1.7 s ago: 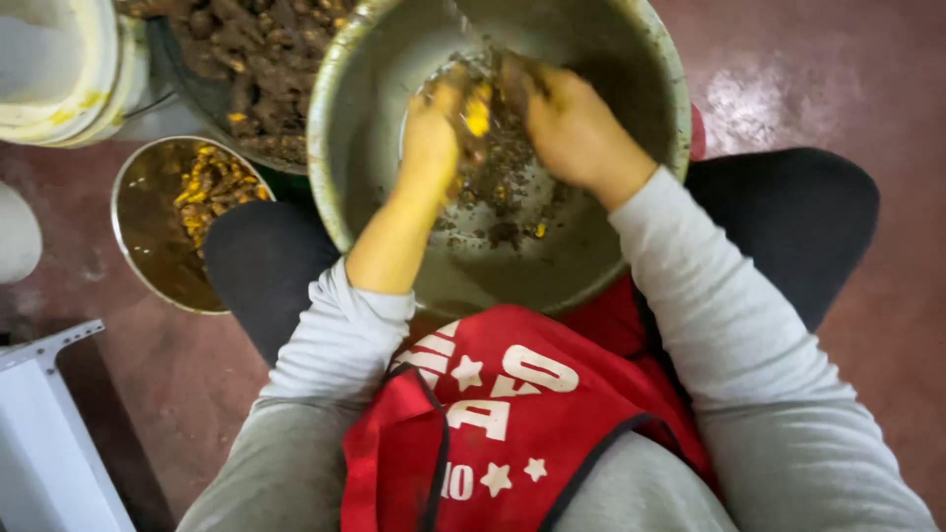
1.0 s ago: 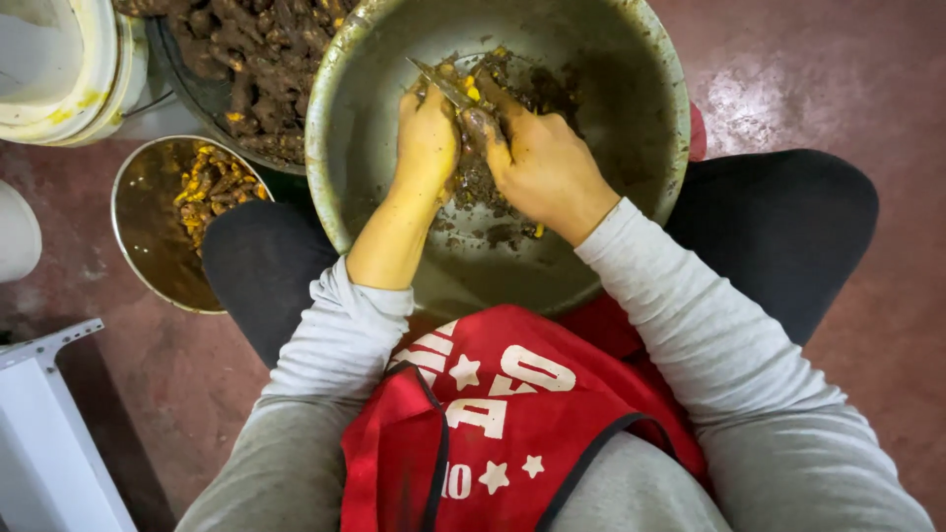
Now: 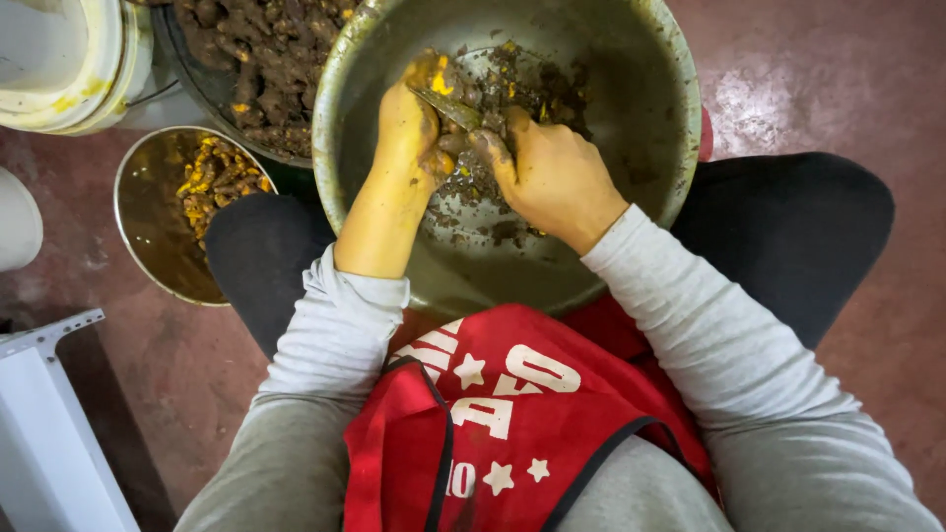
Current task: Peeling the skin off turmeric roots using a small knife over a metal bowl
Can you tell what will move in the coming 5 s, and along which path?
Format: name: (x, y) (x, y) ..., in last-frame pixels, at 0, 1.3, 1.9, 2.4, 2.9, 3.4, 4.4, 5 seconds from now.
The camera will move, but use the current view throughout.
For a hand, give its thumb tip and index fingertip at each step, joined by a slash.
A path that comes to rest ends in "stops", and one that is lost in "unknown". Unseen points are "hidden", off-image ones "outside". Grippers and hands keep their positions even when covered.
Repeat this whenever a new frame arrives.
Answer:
small paring knife: (461, 114) (471, 99) (474, 107) (487, 43) (458, 109) (513, 29) (518, 72) (477, 106)
muddy turmeric root: (440, 86) (473, 93) (450, 90) (465, 100) (444, 82) (476, 99) (506, 141) (462, 91)
left hand: (432, 64)/(452, 87) (472, 80)/(493, 103) (443, 44)/(463, 83) (456, 59)/(475, 95) (435, 46)/(454, 66) (457, 62)/(481, 88) (512, 106)/(520, 124) (454, 51)/(471, 84)
right hand: (486, 140)/(508, 138) (500, 122)/(514, 134) (495, 134)/(521, 146) (517, 75)/(534, 112) (479, 135)/(513, 143) (522, 53)/(544, 106) (522, 75)/(534, 105) (491, 123)/(523, 139)

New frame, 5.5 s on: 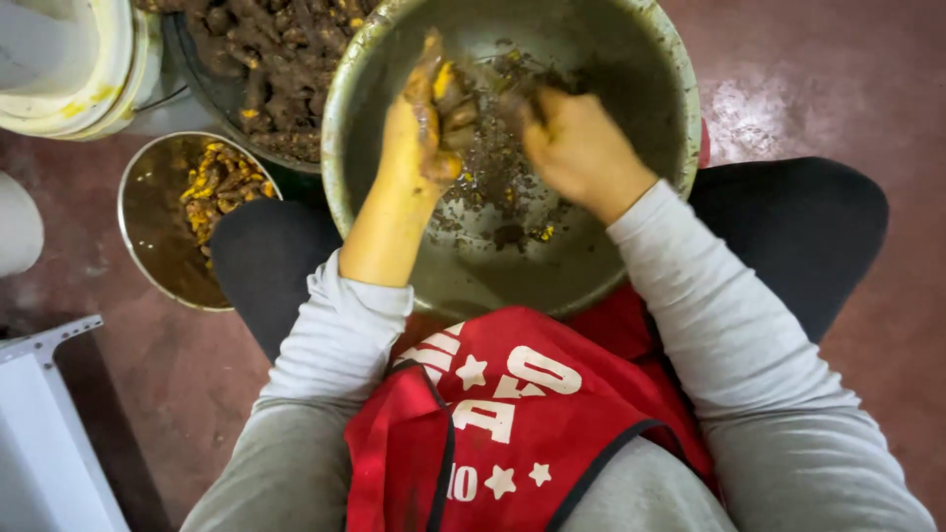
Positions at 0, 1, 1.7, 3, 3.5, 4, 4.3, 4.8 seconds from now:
small paring knife: (500, 89) (469, 110) (480, 107) (470, 110) (462, 117) (497, 71) (472, 111) (464, 111)
muddy turmeric root: (448, 89) (466, 98) (458, 96) (464, 90) (453, 93) (461, 93) (449, 86) (452, 90)
left hand: (431, 31)/(447, 94) (465, 96)/(466, 103) (449, 65)/(468, 86) (452, 65)/(469, 85) (434, 56)/(451, 62) (442, 39)/(462, 82) (430, 43)/(450, 76) (445, 70)/(459, 85)
right hand: (519, 108)/(538, 129) (491, 135)/(513, 141) (501, 128)/(531, 153) (494, 132)/(515, 150) (483, 134)/(505, 158) (522, 102)/(540, 134) (489, 137)/(525, 156) (486, 134)/(517, 159)

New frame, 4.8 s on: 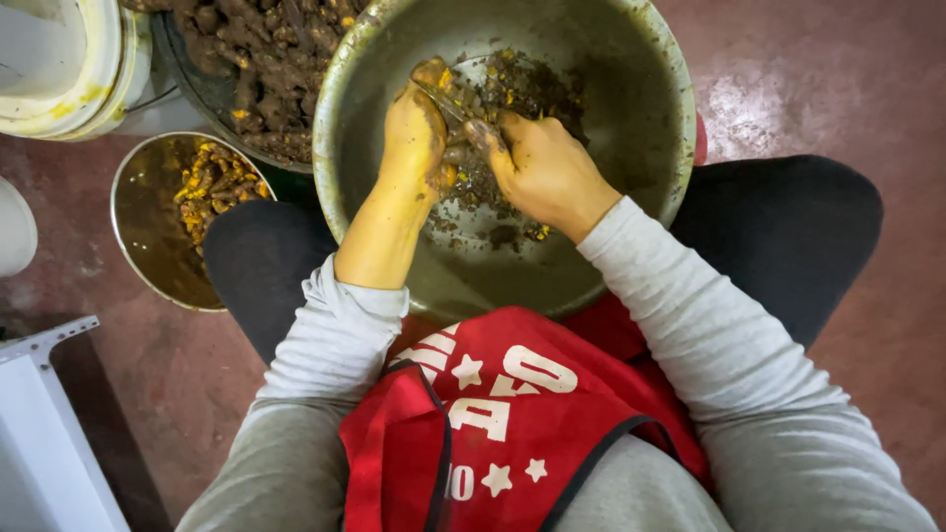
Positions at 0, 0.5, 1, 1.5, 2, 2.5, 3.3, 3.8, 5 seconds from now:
small paring knife: (457, 109) (480, 102) (461, 103) (492, 56) (476, 69) (487, 67) (475, 73) (479, 73) (465, 94)
muddy turmeric root: (445, 89) (446, 88) (466, 91) (436, 88) (458, 101) (471, 105) (468, 108) (474, 108) (463, 110)
left hand: (438, 68)/(451, 83) (428, 31)/(451, 86) (475, 79)/(491, 107) (409, 25)/(445, 83) (450, 61)/(461, 76) (448, 85)/(479, 48) (460, 59)/(490, 25) (453, 72)/(475, 77) (412, 60)/(471, 72)
right hand: (479, 133)/(511, 157) (498, 118)/(524, 147) (486, 127)/(517, 134) (513, 95)/(495, 82) (496, 103)/(510, 114) (469, 126)/(497, 68) (470, 124)/(490, 88) (474, 123)/(491, 77) (475, 140)/(495, 124)

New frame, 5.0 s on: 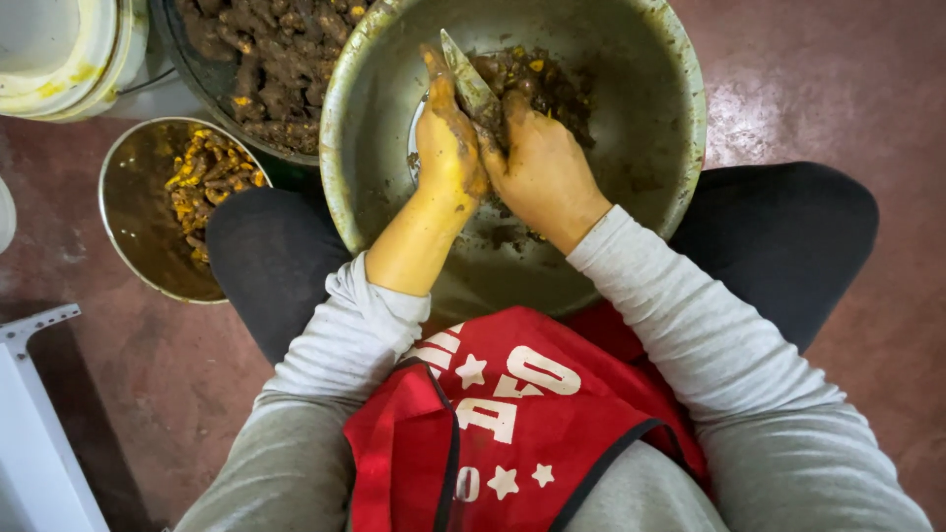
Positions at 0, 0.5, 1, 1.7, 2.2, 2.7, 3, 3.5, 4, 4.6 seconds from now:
small paring knife: (475, 90) (513, 46) (500, 56) (477, 87) (496, 54) (479, 81) (511, 46) (540, 106) (550, 85) (554, 43)
muddy turmeric root: (473, 106) (477, 75) (491, 91) (483, 109) (495, 87) (489, 101) (490, 76) (462, 55) (481, 52) (521, 72)
left hand: (424, 54)/(482, 69) (418, 30)/(469, 33) (415, 37)/(503, 45) (423, 53)/(484, 37) (433, 47)/(495, 57) (435, 53)/(479, 52) (477, 58)/(498, 39) (439, 32)/(461, 17) (453, 45)/(479, 16) (499, 65)/(506, 37)
right hand: (484, 138)/(503, 122) (517, 93)/(513, 82) (481, 117)/(521, 84) (476, 124)/(509, 138) (485, 112)/(516, 90) (485, 117)/(502, 117) (503, 83)/(491, 97) (525, 140)/(587, 30) (565, 118)/(600, 26) (516, 98)/(552, 75)

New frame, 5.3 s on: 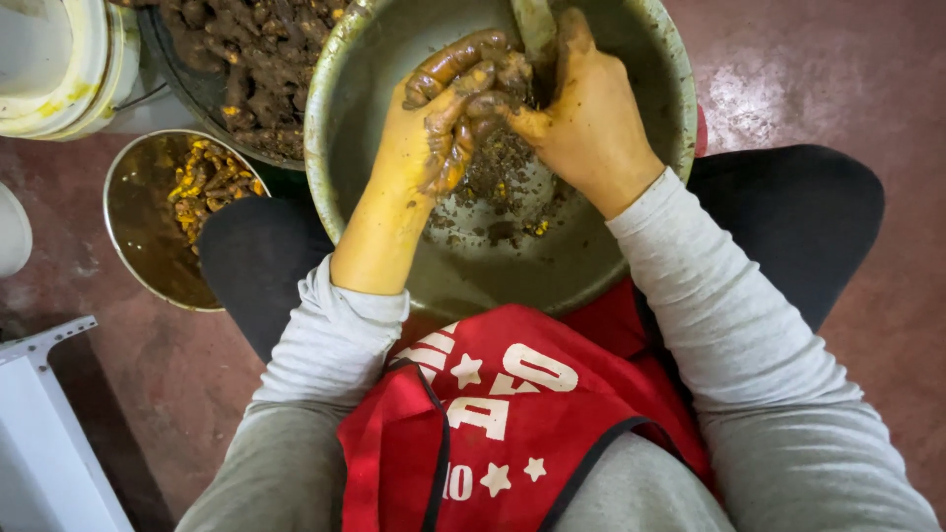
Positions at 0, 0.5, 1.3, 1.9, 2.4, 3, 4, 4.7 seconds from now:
small paring knife: (538, 35) (537, 35) (512, 55) (514, 36) (515, 35) (513, 35) (540, 29) (490, 62)
muddy turmeric root: (510, 74) (511, 80) (496, 89) (492, 77) (495, 75) (493, 72) (477, 64) (476, 84)
left hand: (495, 67)/(499, 38) (494, 73)/(500, 42) (471, 84)/(464, 80) (474, 62)/(479, 44) (476, 54)/(482, 42) (477, 62)/(473, 49) (452, 44)/(472, 44) (474, 65)/(484, 54)
right hand: (489, 99)/(545, 46) (482, 104)/(541, 62) (490, 101)/(522, 89) (500, 101)/(528, 67) (497, 95)/(527, 65) (498, 91)/(529, 56) (505, 74)/(529, 49) (484, 107)/(516, 96)

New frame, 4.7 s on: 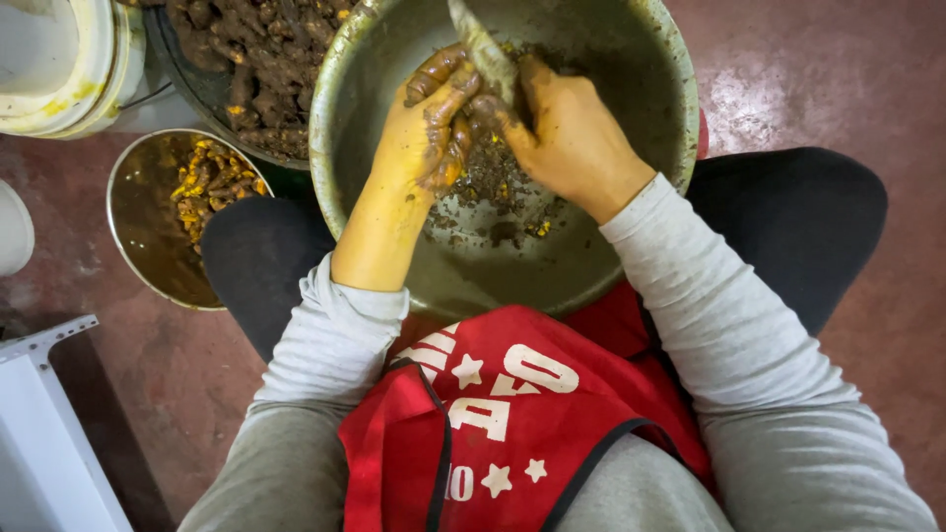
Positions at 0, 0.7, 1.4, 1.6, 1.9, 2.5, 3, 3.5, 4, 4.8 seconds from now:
small paring knife: (494, 64) (486, 66) (502, 44) (496, 52) (510, 43) (487, 62) (530, 38) (473, 80) (472, 99) (460, 104)
muddy turmeric root: (479, 86) (479, 86) (490, 86) (488, 86) (495, 84) (482, 85) (478, 67) (472, 59) (472, 65) (458, 83)
left hand: (477, 67)/(487, 56) (478, 69)/(490, 68) (480, 64)/(490, 53) (471, 73)/(479, 58) (480, 73)/(488, 59) (475, 74)/(488, 66) (463, 52)/(473, 33) (450, 54)/(472, 61) (441, 44)/(466, 58) (416, 67)/(414, 50)
right hand: (487, 109)/(519, 98) (496, 113)/(521, 105) (504, 101)/(532, 89) (500, 99)/(524, 80) (504, 98)/(533, 73) (499, 100)/(533, 119) (532, 75)/(534, 54) (489, 100)/(498, 14) (479, 120)/(500, 13) (471, 129)/(482, 48)

